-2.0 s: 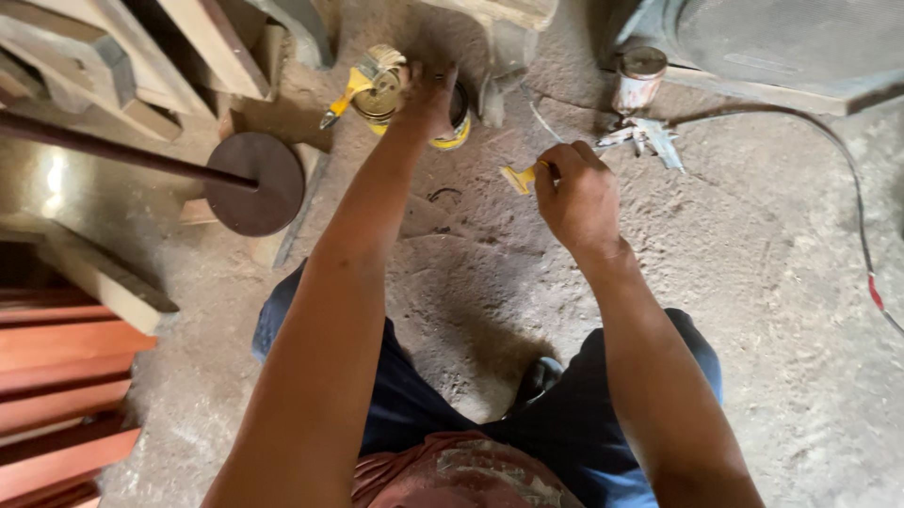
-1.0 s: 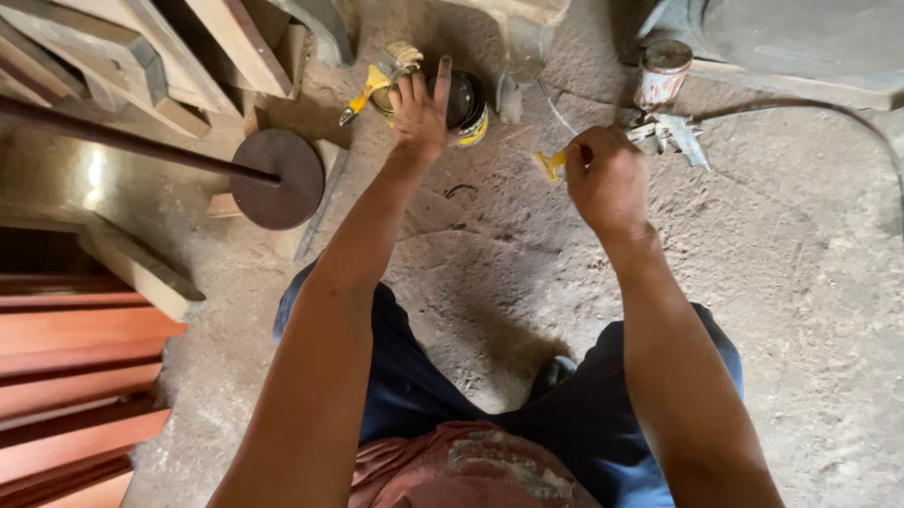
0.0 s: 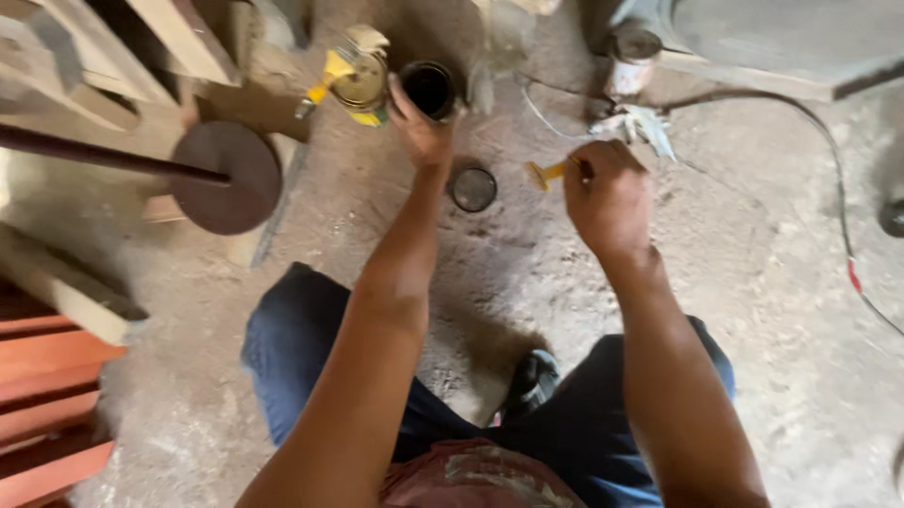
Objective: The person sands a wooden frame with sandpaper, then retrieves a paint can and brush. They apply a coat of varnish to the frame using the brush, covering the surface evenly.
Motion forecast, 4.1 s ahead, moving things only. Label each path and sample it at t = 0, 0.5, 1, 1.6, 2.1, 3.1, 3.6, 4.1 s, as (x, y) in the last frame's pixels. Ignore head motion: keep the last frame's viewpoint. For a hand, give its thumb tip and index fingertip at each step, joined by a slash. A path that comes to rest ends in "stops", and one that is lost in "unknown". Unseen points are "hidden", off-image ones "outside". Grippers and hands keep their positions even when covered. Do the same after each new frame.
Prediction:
yellow can of dark varnish: (427, 93) (435, 108) (536, 148) hidden hidden hidden hidden hidden
yellow paintbrush with clean pale bristles: (549, 172) (551, 182) (606, 199) hidden hidden hidden hidden hidden
left hand: (463, 114)/(391, 83) (454, 117)/(382, 87) (495, 197)/(420, 110) unknown
right hand: (575, 165)/(573, 166) (569, 162)/(573, 166) (655, 200)/(655, 186) unknown

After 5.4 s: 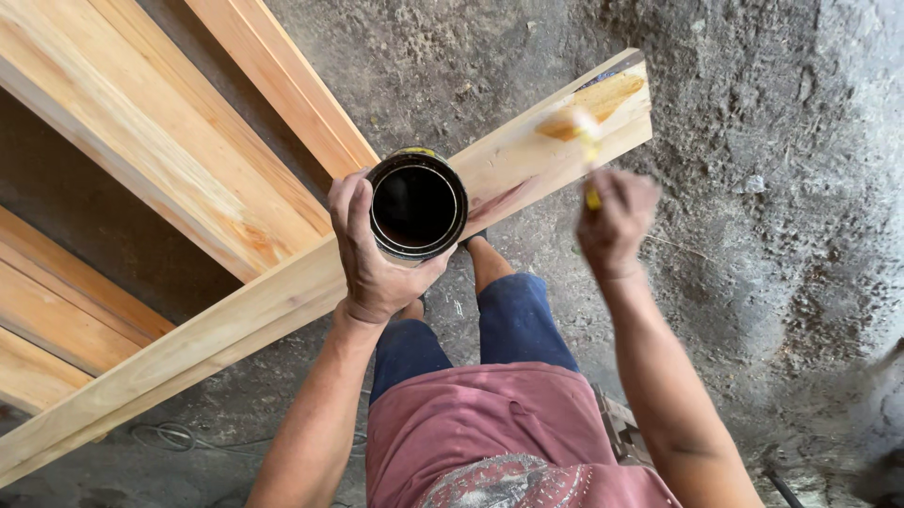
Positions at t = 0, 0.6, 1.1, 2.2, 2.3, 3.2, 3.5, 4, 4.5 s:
yellow can of dark varnish: (414, 205) (385, 206) (350, 211) (304, 173) (308, 175) (350, 191) (337, 246) outside outside
yellow paintbrush with clean pale bristles: (589, 152) (502, 176) (531, 133) (612, 43) (612, 31) (584, 52) (623, 99) (574, 297) outside
left hand: (452, 231)/(364, 184) (430, 232)/(329, 189) (400, 231)/(291, 202) (365, 197)/(235, 168) (370, 197)/(240, 167) (406, 217)/(286, 192) (397, 260)/(269, 254) outside outside
right hand: (592, 176)/(591, 163) (517, 195)/(514, 179) (549, 136)/(548, 129) (607, 38)/(607, 41) (615, 34)/(615, 36) (591, 44)/(596, 55) (624, 99)/(625, 95) (600, 314)/(584, 299) outside

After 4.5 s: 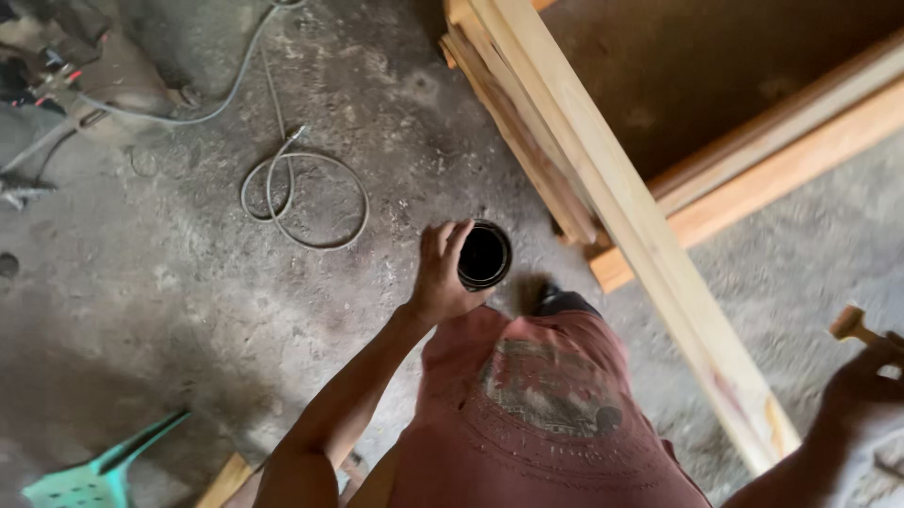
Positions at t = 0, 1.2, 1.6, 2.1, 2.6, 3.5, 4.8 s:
yellow can of dark varnish: (480, 255) outside outside outside outside outside outside
yellow paintbrush with clean pale bristles: (862, 332) outside outside outside outside outside outside
left hand: (489, 286)/(467, 225) outside outside outside outside outside outside
right hand: (892, 359)/(878, 353) outside outside outside outside outside outside

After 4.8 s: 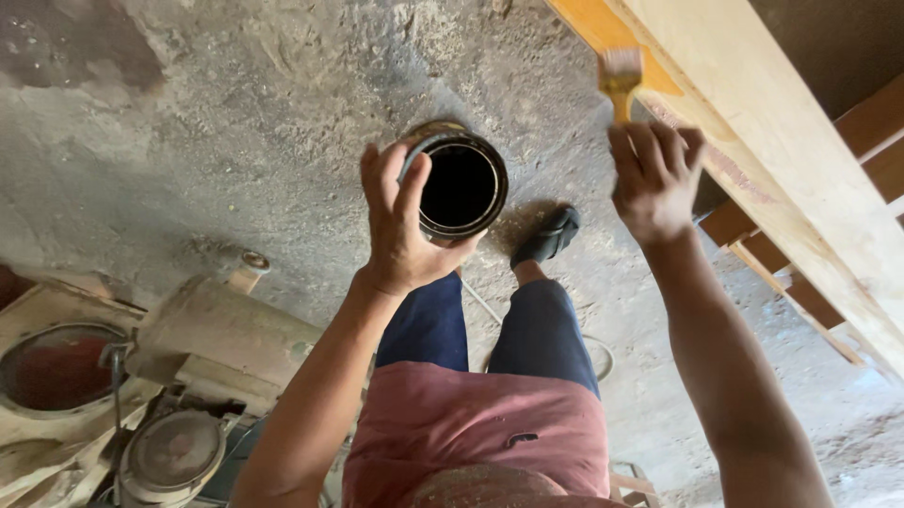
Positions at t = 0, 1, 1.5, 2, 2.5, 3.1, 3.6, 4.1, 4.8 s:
yellow can of dark varnish: (453, 181) (454, 188) (449, 198) (444, 207) (544, 346) outside outside outside outside
yellow paintbrush with clean pale bristles: (620, 86) (689, 143) (597, 122) (704, 262) (806, 397) outside outside outside outside
left hand: (483, 218)/(422, 159) (480, 221)/(426, 164) (476, 232)/(422, 179) (465, 236)/(405, 184) (535, 361)/(560, 343) outside outside outside outside
right hand: (619, 142)/(614, 123) (684, 198)/(683, 185) (612, 168)/(610, 158) (631, 126)/(610, 120) (810, 417)/(815, 413) outside outside outside outside

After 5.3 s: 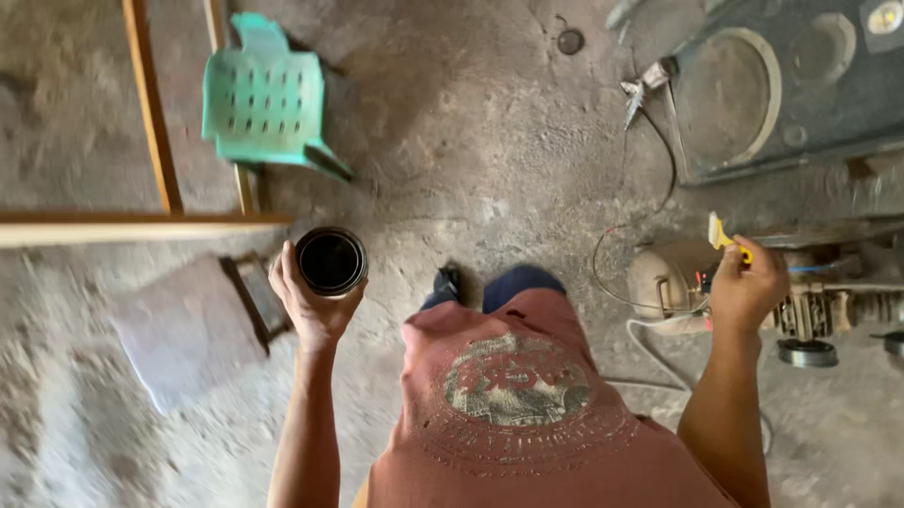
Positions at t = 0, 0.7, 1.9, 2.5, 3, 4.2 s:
yellow can of dark varnish: (331, 262) outside outside stops
dark round can lid: (569, 41) (569, 41) (569, 41) (567, 56) (574, 30) outside
yellow paintbrush with clean pale bristles: (727, 240) (644, 17) outside outside outside (618, 4)
left hand: (359, 277)/(284, 247) outside (588, 28)/outside (557, 66)/(573, 46) (567, 48)/(577, 17) (595, 18)/(596, 2)
right hand: (732, 251)/(734, 244) (650, 41)/(649, 43) (624, 13)/(625, 18) (624, 9)/(625, 12) (627, 8)/(627, 12) (622, 17)/(624, 20)

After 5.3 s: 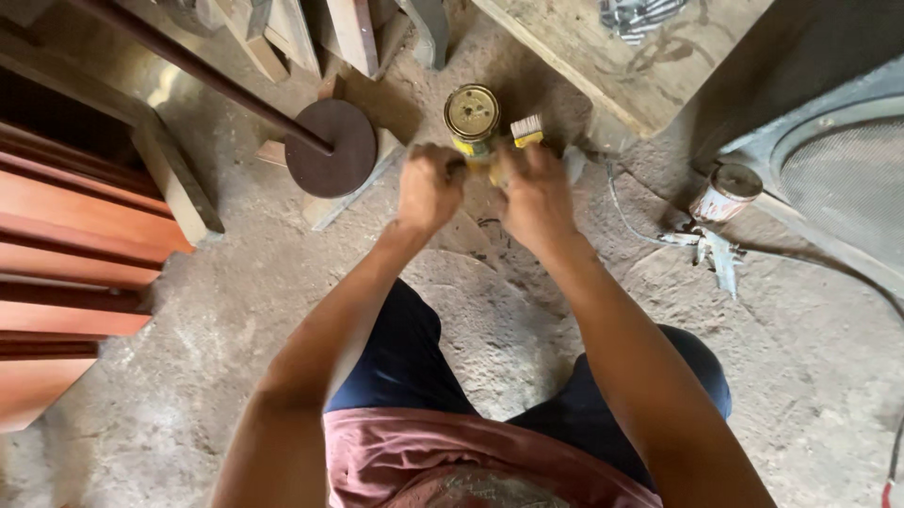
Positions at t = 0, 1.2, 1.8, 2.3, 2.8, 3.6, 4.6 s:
yellow paintbrush with crusted bristles: (487, 171) (544, 194) (550, 196) (583, 170) (555, 173) (544, 187) hidden
yellow and green can of brown finish: (473, 123) (464, 182) (465, 186) (465, 186) (465, 186) (451, 175) hidden
gold round can lid: (472, 110) (463, 178) (469, 183) (516, 220) (541, 273) (541, 273) hidden
left hand: (463, 166)/(464, 163) (478, 209)/(462, 153) (474, 205)/(473, 142) (522, 242)/(527, 204) (503, 252)/(468, 232) (475, 183)/(409, 160) unknown
right hand: (498, 193)/(498, 158) (544, 210)/(553, 198) (550, 212)/(558, 197) (568, 187)/(582, 180) (547, 186)/(561, 176) (539, 204)/(548, 196) unknown

